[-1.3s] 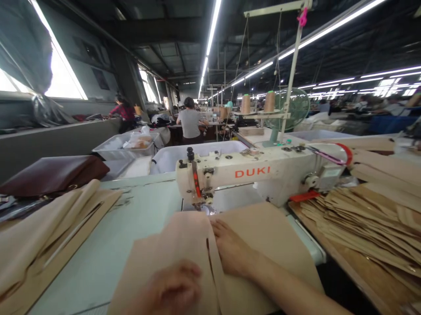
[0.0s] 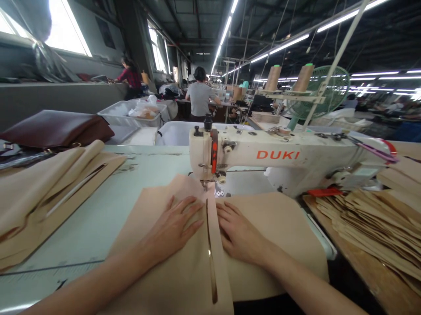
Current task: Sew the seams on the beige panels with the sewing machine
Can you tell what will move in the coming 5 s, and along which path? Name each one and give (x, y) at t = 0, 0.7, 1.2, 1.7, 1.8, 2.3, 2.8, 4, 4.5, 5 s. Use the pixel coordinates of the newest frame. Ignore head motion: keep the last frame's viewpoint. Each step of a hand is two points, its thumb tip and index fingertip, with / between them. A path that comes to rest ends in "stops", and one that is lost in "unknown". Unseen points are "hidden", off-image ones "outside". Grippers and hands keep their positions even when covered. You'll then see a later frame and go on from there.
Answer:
beige panel with zipper: (273, 241) (273, 239) (271, 230) (266, 214) (266, 213) (267, 222) (270, 232) (274, 237) (272, 238) (272, 232)
beige panel with slot: (168, 249) (169, 249) (169, 228) (173, 212) (173, 211) (171, 222) (166, 249) (143, 290) (148, 270) (160, 265)
left hand: (201, 220)/(205, 204) (199, 224)/(207, 210) (205, 235)/(208, 208) (205, 222)/(208, 196) (204, 221)/(208, 196) (205, 215)/(209, 194) outside/(218, 297) (181, 289)/(195, 266) (191, 308)/(206, 281) outside/(213, 310)
right hand: (217, 232)/(203, 216) (218, 233)/(204, 217) (214, 219)/(206, 204) (213, 208)/(206, 194) (212, 208)/(206, 194) (213, 205)/(206, 192) outside/(222, 312) (225, 281)/(220, 281) (221, 288)/(216, 290) (220, 292)/(224, 294)

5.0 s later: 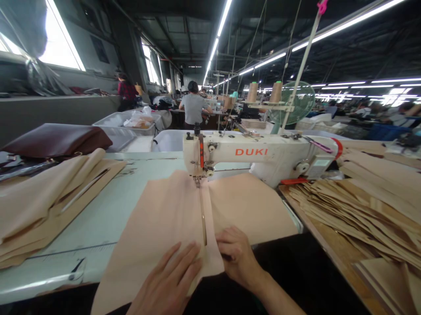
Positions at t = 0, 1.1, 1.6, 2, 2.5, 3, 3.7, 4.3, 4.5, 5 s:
beige panel with zipper: (249, 210) (251, 206) (243, 196) (240, 190) (240, 188) (241, 189) (237, 181) (234, 177) stops
beige panel with slot: (161, 238) (166, 217) (166, 205) (168, 199) (168, 198) (167, 200) (171, 189) (171, 181) stops
right hand: (208, 255)/(212, 259) (210, 228)/(198, 218) (203, 215)/(196, 207) (205, 202)/(194, 195) (203, 188)/(204, 189) (204, 184)/(204, 184) (209, 191)/(201, 191) (210, 190)/(200, 190) (211, 190)/(201, 190) (210, 187)/(204, 187)

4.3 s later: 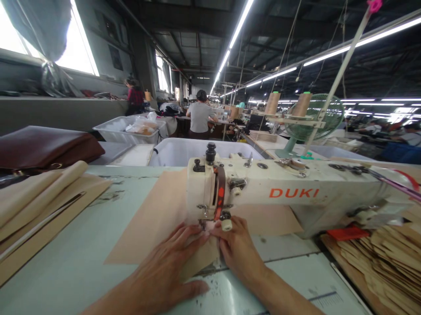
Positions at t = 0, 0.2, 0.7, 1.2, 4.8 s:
beige panel with zipper: (258, 220) (257, 219) (255, 219) (262, 298) hidden
beige panel with slot: (164, 223) (164, 222) (163, 222) (203, 220) (245, 230)
left hand: (205, 290)/(210, 235) (205, 288)/(210, 235) (205, 286)/(210, 234) (195, 266)/(202, 244) (195, 240)/(200, 241)
right hand: (222, 238)/(207, 237) (222, 237)/(209, 237) (221, 230)/(213, 230) (229, 242)/(225, 226) unknown

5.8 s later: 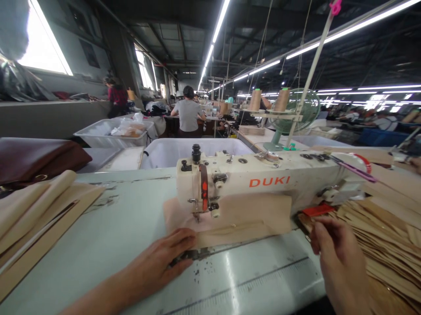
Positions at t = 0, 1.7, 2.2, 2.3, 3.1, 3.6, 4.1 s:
beige panel with slot: (234, 217) (230, 209) stops
left hand: (189, 260)/(201, 242) (197, 266)/(200, 225) (199, 266)/(201, 225) (199, 265)/(201, 225) (192, 264)/(199, 230) (193, 262)/(199, 226) (194, 260)/(202, 225)

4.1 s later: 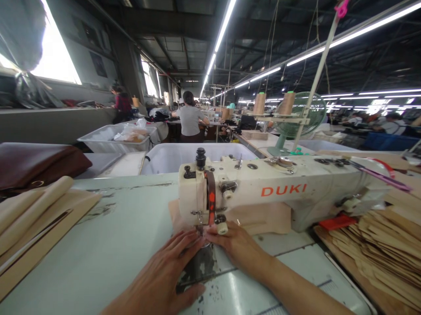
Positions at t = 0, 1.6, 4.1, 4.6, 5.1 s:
beige panel with slot: (236, 219) outside (249, 261) stops
left hand: (198, 284)/(207, 240) outside (210, 314)/(210, 261) (193, 299)/(207, 257) (193, 311)/(214, 290)
right hand: (216, 243)/(203, 237) outside unknown

